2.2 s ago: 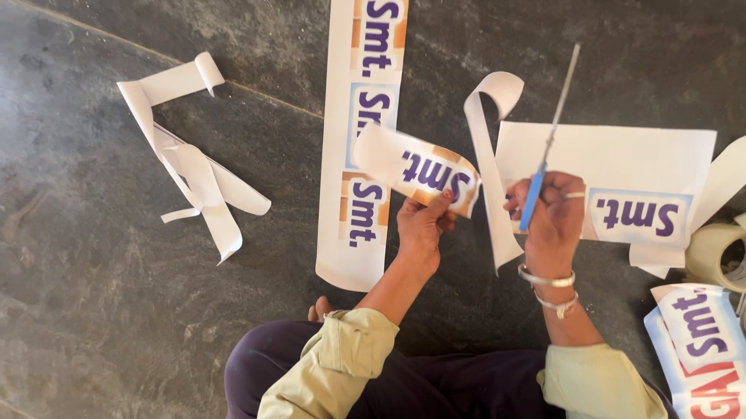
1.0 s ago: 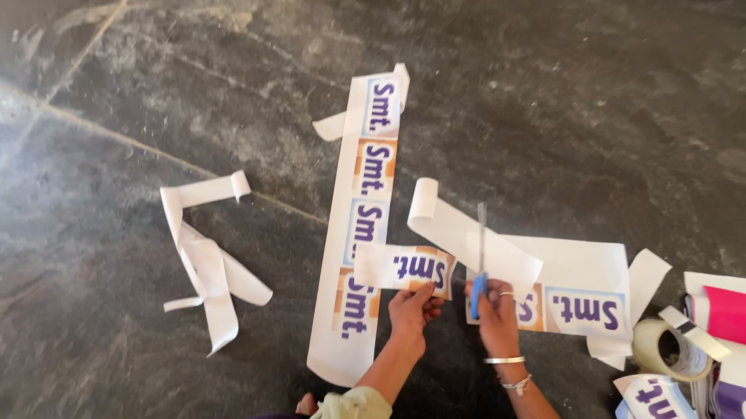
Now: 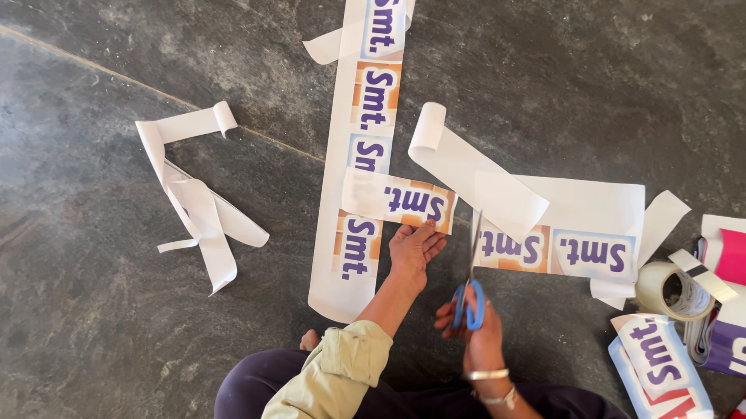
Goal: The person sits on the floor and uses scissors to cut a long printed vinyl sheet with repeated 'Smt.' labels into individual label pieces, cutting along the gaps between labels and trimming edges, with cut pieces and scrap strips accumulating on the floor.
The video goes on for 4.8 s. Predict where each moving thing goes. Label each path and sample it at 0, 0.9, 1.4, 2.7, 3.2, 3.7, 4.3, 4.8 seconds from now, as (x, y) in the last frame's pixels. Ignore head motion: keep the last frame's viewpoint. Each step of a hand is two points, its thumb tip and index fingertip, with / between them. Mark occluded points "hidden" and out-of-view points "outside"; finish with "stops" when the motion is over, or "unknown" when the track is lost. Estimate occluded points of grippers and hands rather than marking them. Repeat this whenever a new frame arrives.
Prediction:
blue-handled scissors: (471, 279) (453, 274) (453, 277) (456, 277) (456, 276) (458, 277) (462, 270) (461, 269)
right hand: (473, 290)/(456, 298) (456, 285)/(443, 292) (455, 288)/(442, 298) (457, 287)/(447, 297) (457, 287)/(448, 296) (457, 287)/(449, 297) (461, 279)/(453, 290) (461, 280)/(453, 291)

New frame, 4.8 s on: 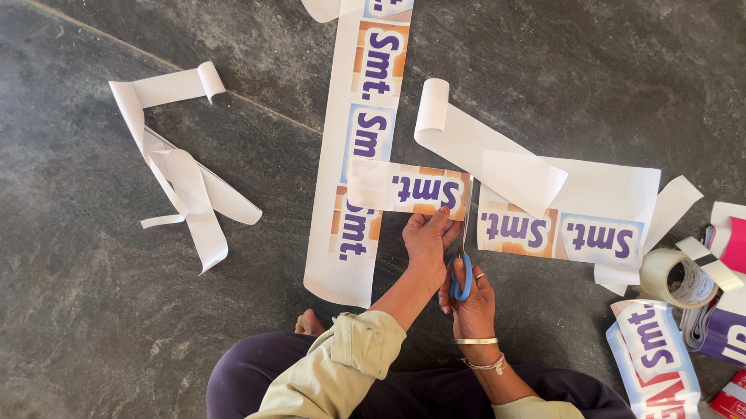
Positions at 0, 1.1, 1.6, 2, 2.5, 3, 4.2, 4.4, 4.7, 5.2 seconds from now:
blue-handled scissors: (463, 250) (469, 245) (469, 244) (470, 244) (472, 240) (495, 238) (515, 216) (560, 219) (572, 219) (533, 210)
orange 'Smt.' label piece: (409, 189) (412, 192) (412, 193) (413, 194) (409, 192) (469, 218) (443, 236) (458, 224) (472, 218) (461, 213)
left hand: (445, 208)/(442, 211) (448, 210)/(446, 212) (449, 210)/(447, 213) (449, 210)/(447, 213) (444, 212)/(438, 216) (427, 236)/(439, 223) (404, 215)/(413, 198) (423, 208)/(414, 194) (435, 215)/(433, 205) (432, 208)/(428, 207)
right hand: (463, 261)/(453, 272) (467, 258)/(458, 268) (469, 256)/(459, 264) (468, 255)/(460, 265) (471, 252)/(461, 262) (495, 246)/(473, 235) (483, 236)/(508, 228) (511, 232)/(542, 223) (526, 231)/(557, 222) (503, 221)/(529, 218)

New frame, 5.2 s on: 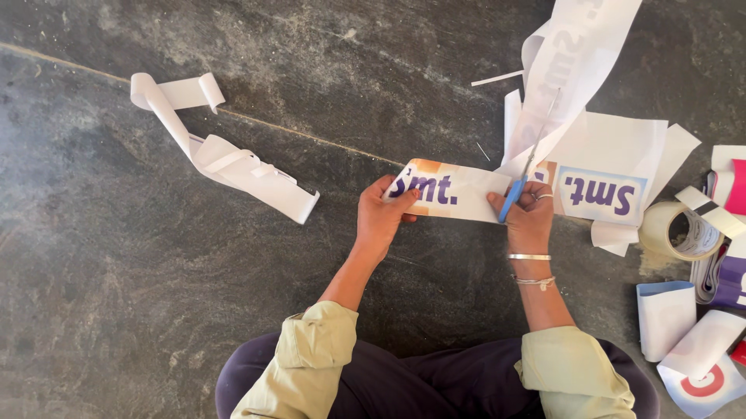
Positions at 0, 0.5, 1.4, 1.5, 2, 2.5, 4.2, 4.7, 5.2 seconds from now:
blue-handled scissors: (522, 178) (446, 225) (491, 213) (501, 212) outside outside hidden (589, 169) (526, 166)
orange 'Smt.' label piece: (449, 191) (406, 210) (450, 254) (452, 256) (442, 284) (442, 286) (472, 214) (441, 153) (438, 160)
folded pink, white and purple banner stack: (725, 233) (725, 233) (725, 233) (725, 233) (725, 233) outside (621, 113) stops
wide clear tape roll: (678, 232) (678, 232) (678, 232) (678, 232) (678, 232) (659, 224) (553, 181) stops
narrow silver tape roll: (710, 212) (710, 212) (710, 212) (710, 212) (710, 212) (684, 201) (563, 156) stops
red taped box: (739, 351) (739, 351) (739, 351) (739, 351) (739, 351) (739, 351) hidden (656, 286) (656, 286)
left hand: (418, 190)/(414, 190) (384, 176)/(384, 164) (443, 232)/(445, 215) (444, 235)/(443, 223) (441, 257)/(446, 244) (446, 254)/(453, 243) (442, 193)/(440, 194) (398, 161)/(398, 154) (421, 172)/(415, 165)
right hand: (494, 194)/(520, 187) (427, 240)/(441, 236) (485, 221)/(481, 230) (494, 225)/(489, 235) outside outside unknown

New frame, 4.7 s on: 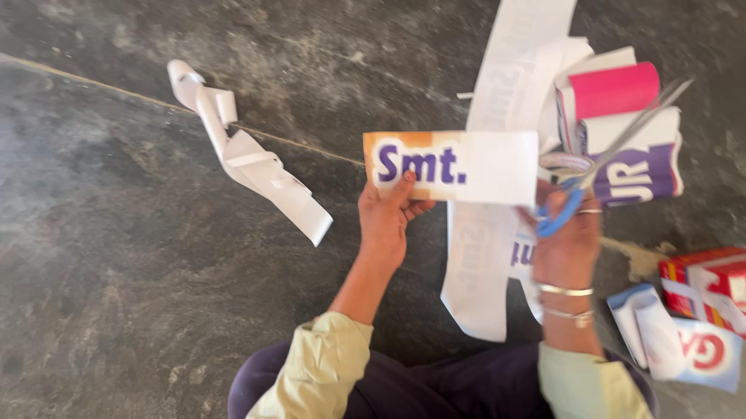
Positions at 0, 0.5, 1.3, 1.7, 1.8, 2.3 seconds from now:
blue-handled scissors: (585, 180) (529, 178) (437, 237) (443, 232) stops
orange 'Smt.' label piece: (450, 166) (447, 172) (374, 150) (392, 148) stops
left hand: (412, 173)/(410, 166) (432, 183)/(426, 177) (388, 163)/(382, 149) (395, 167)/(392, 152) (395, 169)/(394, 154) (396, 172)/(401, 164)
right hand: (563, 196)/(573, 185) (502, 196)/(516, 188) (435, 269)/(427, 251) (442, 265)/(436, 245) stops

